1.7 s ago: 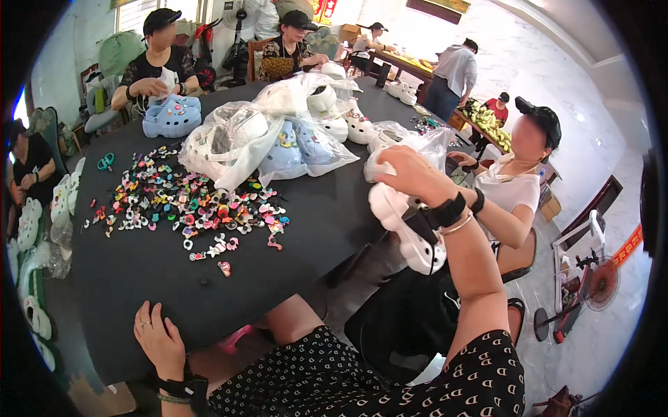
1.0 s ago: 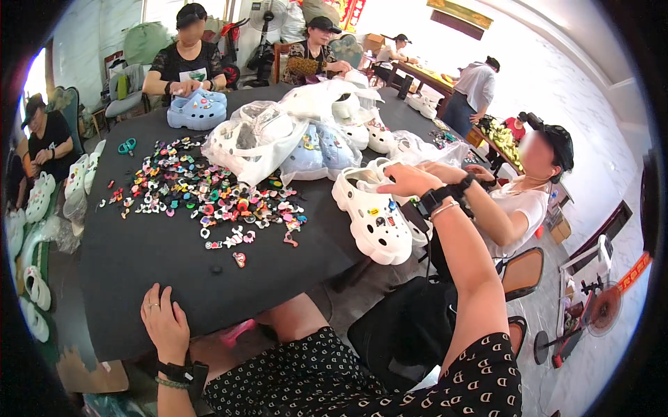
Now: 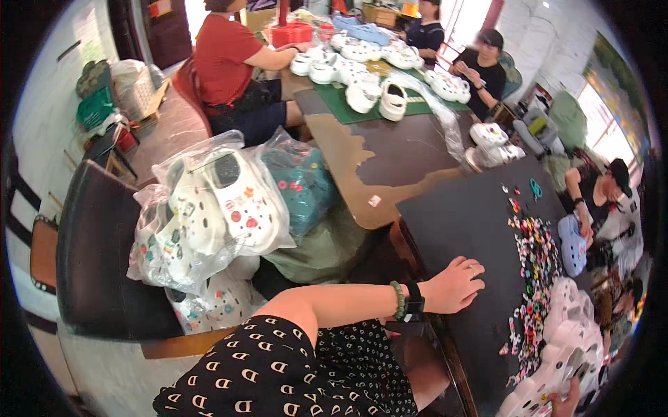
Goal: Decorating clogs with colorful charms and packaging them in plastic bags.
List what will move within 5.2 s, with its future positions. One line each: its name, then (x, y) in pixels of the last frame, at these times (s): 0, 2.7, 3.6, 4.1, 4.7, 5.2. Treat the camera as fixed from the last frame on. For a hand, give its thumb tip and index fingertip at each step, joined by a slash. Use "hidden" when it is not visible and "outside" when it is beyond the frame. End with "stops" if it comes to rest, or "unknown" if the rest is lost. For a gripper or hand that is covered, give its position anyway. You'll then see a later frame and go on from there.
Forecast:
white clog with blue and yellow charms: (534, 391) (498, 280) stops
bunch of white clogs in clear plastic bags: (217, 206) (503, 300) (514, 341) (571, 395) hidden hidden
left hand: (468, 292)/(476, 284) outside outside (530, 394)/(553, 404) (480, 286)/(498, 284) (458, 290)/(474, 287)
right hand: (552, 391)/(561, 379) outside/(533, 358) outside unknown

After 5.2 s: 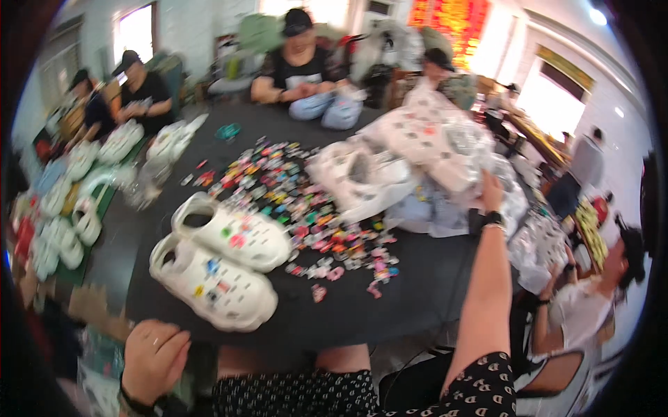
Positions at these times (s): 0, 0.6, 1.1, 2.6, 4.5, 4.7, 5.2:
white clog with blue and yellow charms: (214, 284) (214, 284) (223, 284) (208, 299) (222, 288) stops
left hand: (185, 351)/(184, 339) (176, 307)/(168, 290) (220, 252)/(194, 259) (220, 269)/(198, 281) (230, 232)/(214, 219) (226, 243)/(213, 233) (227, 250)/(216, 244)
right hand: (485, 176)/(481, 169) (455, 205)/(474, 192) (305, 310)/(305, 299) (226, 306)/(230, 298) (284, 264)/(287, 244) (273, 259)/(275, 232) (253, 254)/(252, 229)

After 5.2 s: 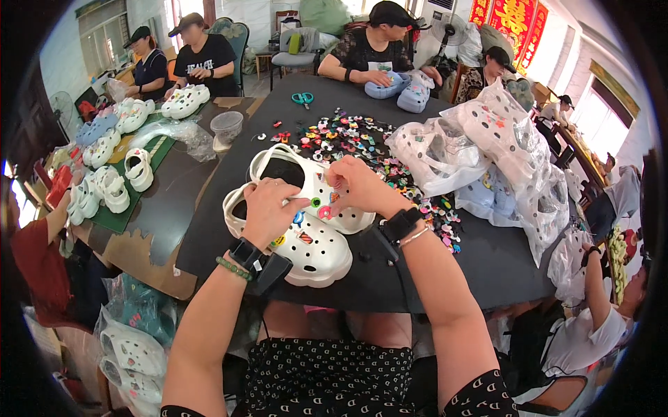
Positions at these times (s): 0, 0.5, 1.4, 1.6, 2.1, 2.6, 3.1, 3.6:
left hand: (308, 204)/(297, 197) (307, 202)/(296, 197) (307, 200)/(295, 196) (308, 200)/(296, 194) (305, 197)/(293, 191) (304, 195)/(296, 189) (305, 193)/(302, 184) (300, 194)/(303, 183)
right hand: (333, 212)/(338, 186) (334, 198)/(333, 188) (335, 194)/(331, 189) (335, 191)/(337, 188) (392, 216)/(399, 209) (385, 229)/(390, 220) (392, 215)/(393, 209) (337, 222)/(335, 213)

